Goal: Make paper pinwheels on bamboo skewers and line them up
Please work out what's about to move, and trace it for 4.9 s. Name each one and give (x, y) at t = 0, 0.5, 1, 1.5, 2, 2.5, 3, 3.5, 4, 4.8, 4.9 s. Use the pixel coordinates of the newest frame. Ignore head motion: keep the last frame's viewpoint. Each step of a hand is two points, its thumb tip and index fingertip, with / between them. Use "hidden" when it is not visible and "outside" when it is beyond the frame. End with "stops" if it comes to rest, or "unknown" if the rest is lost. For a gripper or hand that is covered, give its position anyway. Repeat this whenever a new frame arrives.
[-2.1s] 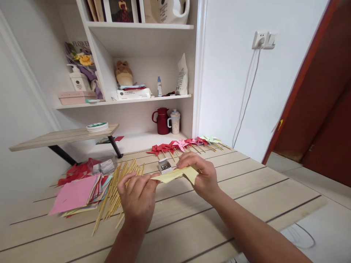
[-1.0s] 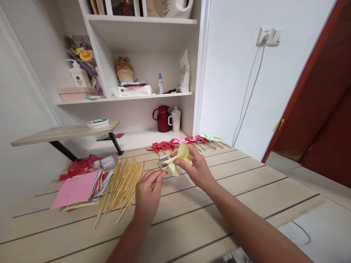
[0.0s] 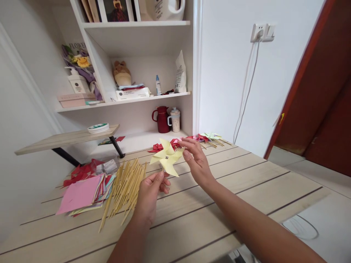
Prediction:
yellow paper pinwheel on a skewer: (167, 157) (167, 157) (153, 156) (149, 156) (164, 159) (171, 162) stops
left hand: (166, 172)/(170, 176) (165, 172)/(169, 176) (156, 169)/(159, 172) (153, 169)/(155, 171) (165, 174)/(167, 178) (170, 176)/(172, 182) (170, 177)/(171, 183) (171, 178)/(174, 183) stops
right hand: (184, 152)/(178, 143) (182, 153)/(173, 147) (185, 148)/(180, 147) (162, 177)/(167, 183) (186, 148)/(182, 142) (179, 155)/(173, 152) (180, 155)/(175, 155) (179, 156)/(178, 159) (182, 150)/(179, 147) (180, 158)/(180, 158) (179, 158)/(182, 158)

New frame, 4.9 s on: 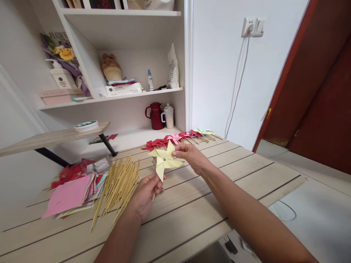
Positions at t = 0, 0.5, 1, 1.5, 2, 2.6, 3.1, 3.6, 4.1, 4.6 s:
yellow paper pinwheel on a skewer: (165, 159) (165, 159) (164, 159) (162, 159) (138, 155) (136, 154) (135, 155) (133, 157) (138, 145) (165, 123)
left hand: (163, 175)/(166, 178) (164, 174)/(168, 180) (164, 175)/(167, 179) (162, 173)/(164, 177) (144, 167)/(144, 167) (145, 166)/(146, 162) (146, 167)/(147, 166) (144, 167)/(144, 168) (143, 165)/(146, 162) (166, 179)/(168, 186)
right hand: (171, 154)/(173, 154) (169, 154)/(177, 156) (168, 154)/(177, 156) (182, 138)/(174, 139) (154, 176)/(159, 175) (149, 189)/(152, 178) (148, 190)/(151, 182) (148, 187)/(153, 184) (153, 173)/(158, 173) (170, 147)/(172, 150)

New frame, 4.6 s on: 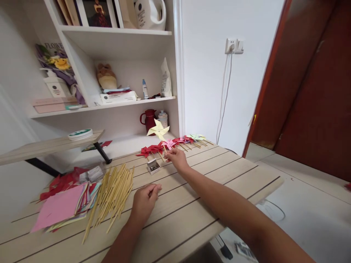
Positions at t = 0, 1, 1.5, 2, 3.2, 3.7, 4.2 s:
yellow paper pinwheel on a skewer: (159, 131) (156, 141) (156, 142) (155, 145) stops
right hand: (164, 154)/(166, 156) (166, 157)/(166, 159) (165, 157)/(165, 159) (165, 158)/(166, 159) (165, 152)/(166, 158) (179, 148)/(175, 153) (179, 151)/(177, 156)

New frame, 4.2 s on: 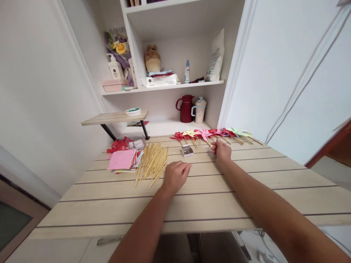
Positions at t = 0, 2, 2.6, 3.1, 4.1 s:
pink paper square: (122, 159) hidden (125, 160) (176, 140) (197, 150)
right hand: (217, 140)/(213, 144) (211, 143)/(210, 145) (212, 142)/(213, 143) (193, 137)/(183, 146) (201, 140)/(201, 134)

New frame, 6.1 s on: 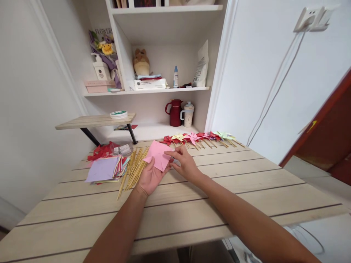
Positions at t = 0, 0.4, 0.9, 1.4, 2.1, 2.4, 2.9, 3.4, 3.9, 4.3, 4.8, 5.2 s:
pink paper square: (159, 155) (160, 154) (163, 157) (163, 157) (162, 156) (163, 156) (163, 154) (164, 154) (163, 155) (172, 162) (173, 163) (173, 154)
left hand: (155, 156)/(162, 151) (157, 157)/(162, 151) (159, 157)/(165, 151) (161, 158)/(167, 153) (159, 157)/(164, 151) (159, 156)/(164, 150) (167, 161)/(170, 153) (170, 163)/(171, 155) (170, 163)/(172, 158) (174, 166)/(176, 168) (175, 166)/(177, 169) (171, 162)/(172, 157)
right hand: (172, 162)/(164, 154) (169, 162)/(167, 164) (170, 162)/(168, 160) (167, 163)/(170, 165) (167, 170)/(166, 158) (167, 165)/(169, 166) (169, 161)/(172, 164) (169, 161)/(172, 164) (168, 162)/(172, 164) (175, 155)/(176, 141) (176, 163)/(181, 164) (174, 156)/(175, 154)

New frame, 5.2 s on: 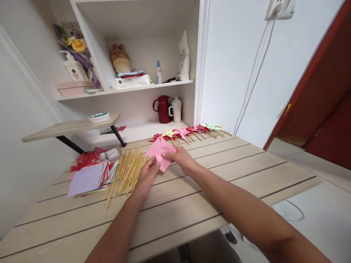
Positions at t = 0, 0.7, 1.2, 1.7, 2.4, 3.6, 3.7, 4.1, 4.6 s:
pink paper square: (161, 153) (159, 155) (163, 157) (163, 158) (161, 158) (150, 158) (147, 157) (149, 156) (151, 155)
left hand: (160, 161)/(161, 156) (155, 160)/(156, 163) (159, 163)/(159, 166) (157, 162)/(158, 165) (155, 160)/(156, 162) (152, 159)/(151, 160) (147, 157)/(146, 158) (148, 158)/(149, 158) (153, 159)/(152, 161)
right hand: (161, 155)/(163, 153) (161, 152)/(162, 154) (163, 154)/(165, 156) (163, 153)/(165, 157) (163, 158)/(164, 159) (160, 157)/(160, 145) (160, 160)/(159, 144) (155, 168)/(152, 163) (154, 165)/(157, 165)

